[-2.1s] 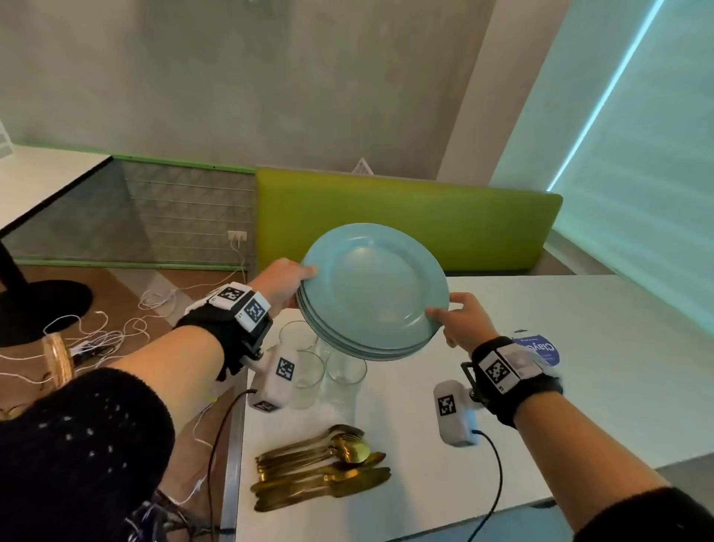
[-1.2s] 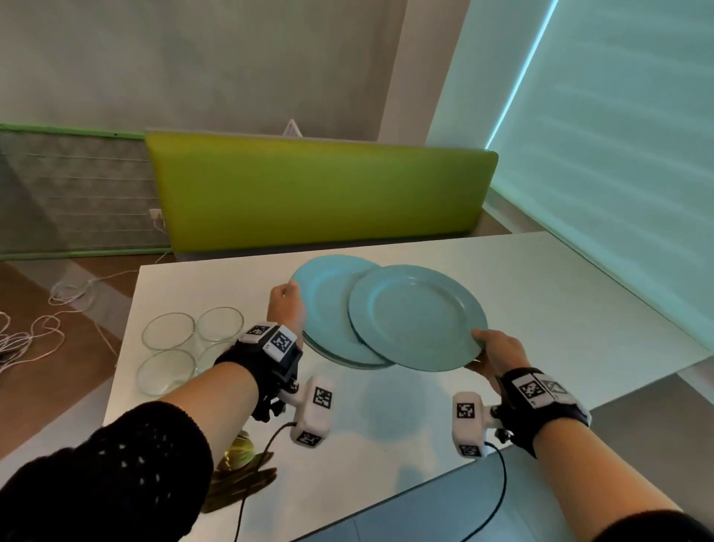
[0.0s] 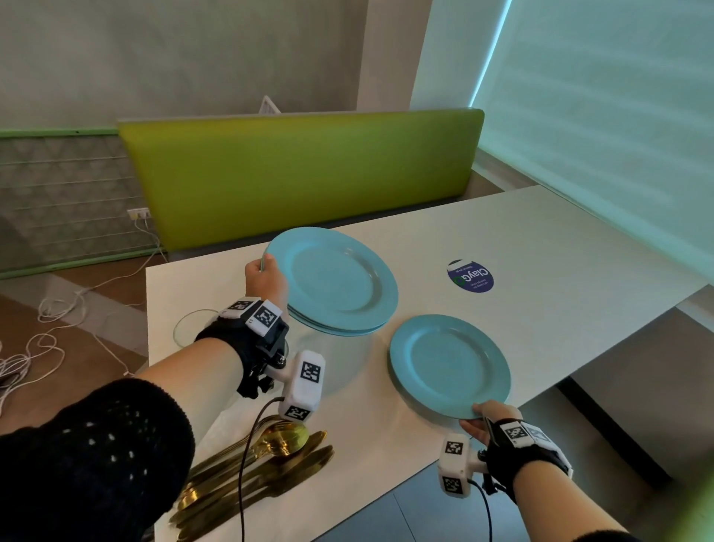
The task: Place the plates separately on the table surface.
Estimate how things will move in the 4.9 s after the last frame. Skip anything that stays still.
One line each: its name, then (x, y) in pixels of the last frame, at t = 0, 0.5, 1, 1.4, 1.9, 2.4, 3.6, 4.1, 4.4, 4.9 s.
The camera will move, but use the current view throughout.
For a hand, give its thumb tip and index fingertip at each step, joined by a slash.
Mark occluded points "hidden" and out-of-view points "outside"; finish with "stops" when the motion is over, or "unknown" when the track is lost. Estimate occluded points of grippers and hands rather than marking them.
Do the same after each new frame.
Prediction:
light blue plate: (450, 365) (441, 366) (441, 368) (441, 368) (426, 374) stops
light blue plate: (331, 278) (341, 286) (342, 291) (346, 292) (386, 287) (435, 283) hidden hidden (556, 314) (556, 315)
light blue plate: hidden hidden hidden hidden hidden hidden (450, 232) (460, 236) (467, 237) (471, 238)
left hand: (264, 255)/(269, 261) (276, 263)/(279, 269) (278, 267)/(281, 273) (282, 267)/(285, 273) (322, 257)/(329, 269) (386, 248)/(383, 255) (413, 213)/(404, 222) (423, 217)/(413, 226) (430, 216)/(421, 226) (434, 217)/(425, 226)
right hand: (476, 412)/(477, 410) (460, 419)/(463, 412) (456, 421)/(458, 413) (457, 420)/(459, 412) (481, 335)/(480, 351) (492, 310)/(498, 312) unknown

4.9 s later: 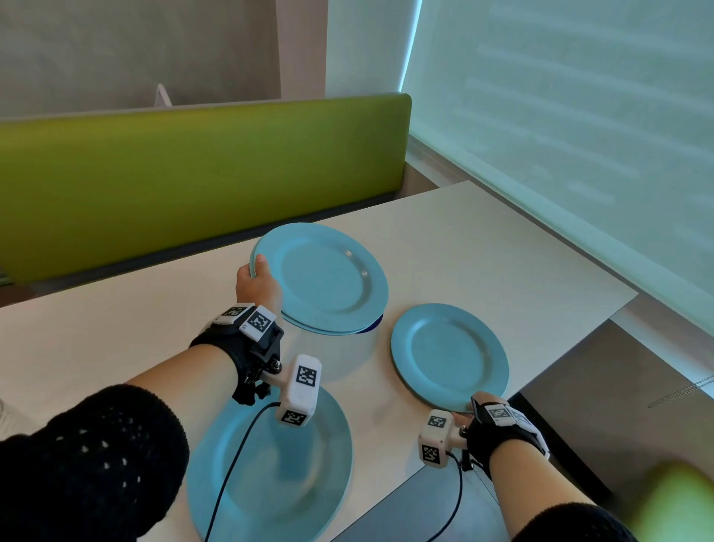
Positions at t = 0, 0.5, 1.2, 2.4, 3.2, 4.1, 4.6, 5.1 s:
light blue plate: (450, 356) (450, 358) (437, 339) stops
light blue plate: (320, 277) (321, 277) (313, 272) (244, 281) (229, 299) (215, 291) stops
light blue plate: hidden hidden hidden (99, 285) (58, 291) (56, 290) (111, 284) (255, 278)
left hand: (256, 256)/(258, 264) (256, 254)/(259, 263) (237, 249)/(242, 260) outside/(14, 288) outside outside outside/(17, 296) (188, 261)/(209, 264)
right hand: (457, 404)/(466, 413) (463, 418)/(467, 401) (442, 357)/(445, 368) (274, 297)/(277, 293) (246, 311)/(253, 315) (218, 315)/(229, 320) (239, 300)/(244, 310) (319, 281)/(311, 285)

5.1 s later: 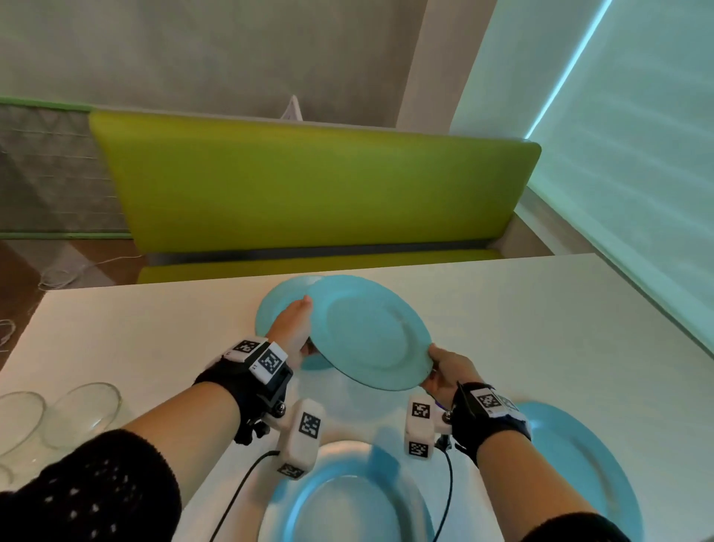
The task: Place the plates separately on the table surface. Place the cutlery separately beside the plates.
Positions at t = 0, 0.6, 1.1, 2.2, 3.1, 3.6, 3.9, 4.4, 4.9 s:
light blue plate: (368, 332) (468, 325) (465, 314) (464, 306) (454, 314) stops
left hand: (309, 297)/(328, 305) (318, 293)/(324, 302) (314, 292)/(316, 301) (307, 295)/(308, 303) (273, 391)/(279, 395) outside outside outside outside
right hand: (428, 348)/(416, 348) (494, 356)/(498, 357) (493, 339)/(480, 349) (482, 318)/(484, 335) (412, 430)/(412, 440) outside outside outside outside

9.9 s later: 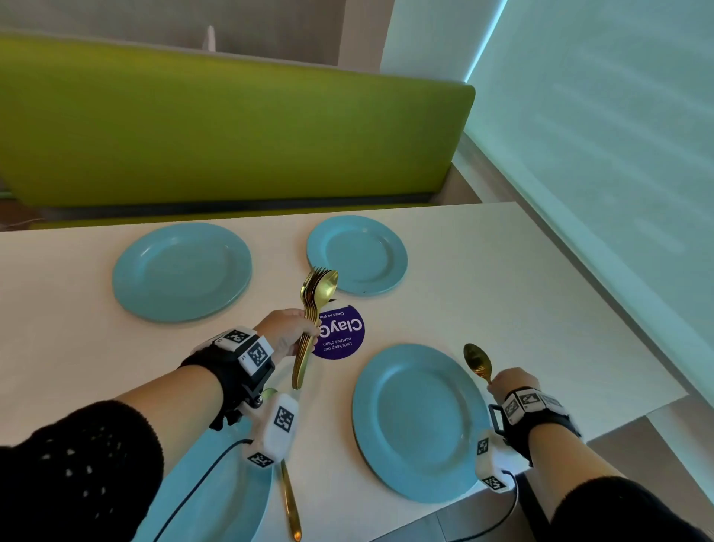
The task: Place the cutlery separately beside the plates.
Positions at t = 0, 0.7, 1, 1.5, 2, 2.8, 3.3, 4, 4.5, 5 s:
bunch of gold forks and spoons: (309, 324) (325, 324) (326, 325) (320, 334) (279, 357) (208, 370) (219, 277) (240, 258) (250, 262) (252, 265)
gold spoon: hidden hidden hidden hidden hidden hidden (364, 256) (402, 235) stops
left hand: (316, 335)/(320, 327) (333, 335)/(336, 328) (335, 336)/(338, 329) (329, 343)/(332, 337) (286, 378)/(286, 375) (212, 396)/(208, 395) (231, 288)/(225, 289) (245, 266)/(247, 267) (255, 269)/(257, 267) (258, 272)/(259, 269)
right hand: (492, 384)/(498, 395) (490, 388)/(492, 399) (495, 390)/(492, 399) (475, 357)/(473, 368) (295, 354)/(286, 350) (245, 374)/(230, 370) (386, 261)/(383, 266) (406, 247)/(411, 247) (417, 248)/(412, 255) (406, 250)/(414, 258)

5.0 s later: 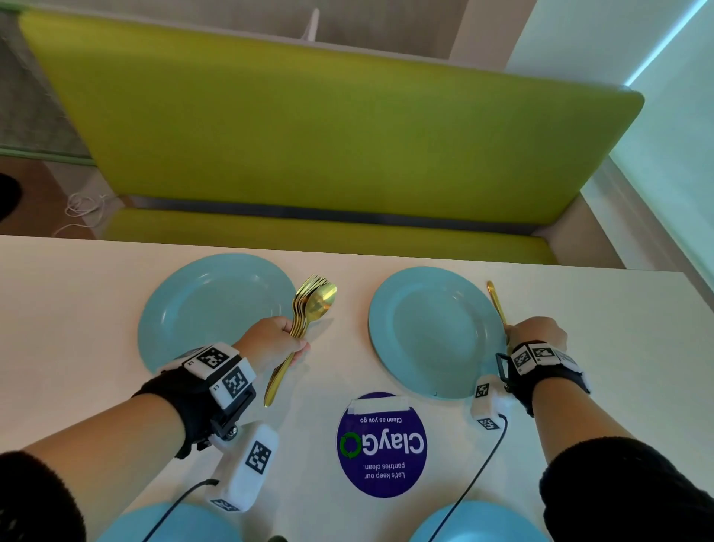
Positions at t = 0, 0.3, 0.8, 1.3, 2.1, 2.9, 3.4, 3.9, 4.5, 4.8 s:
bunch of gold forks and spoons: (295, 334) (293, 337) (294, 355) (176, 477) (69, 384) (113, 317) (130, 317) (124, 319) (155, 330) (168, 341)
gold spoon: (501, 313) (500, 315) (506, 334) stops
gold spoon: hidden hidden hidden hidden (109, 450) (237, 351) (281, 317) (287, 320) (239, 300) (239, 300)
left hand: (300, 342)/(301, 344) (299, 344)/(300, 347) (304, 360)/(305, 368) (196, 496)/(182, 513) (103, 383)/(72, 412) (141, 313)/(131, 332) (159, 311)/(149, 326) (153, 313)/(144, 326) (167, 335)/(162, 346) (179, 350)/(180, 356)
right hand: (504, 331)/(515, 349) (502, 329)/(520, 350) (544, 345)/(553, 359) (212, 477)/(219, 452) (173, 421)/(183, 408) unknown

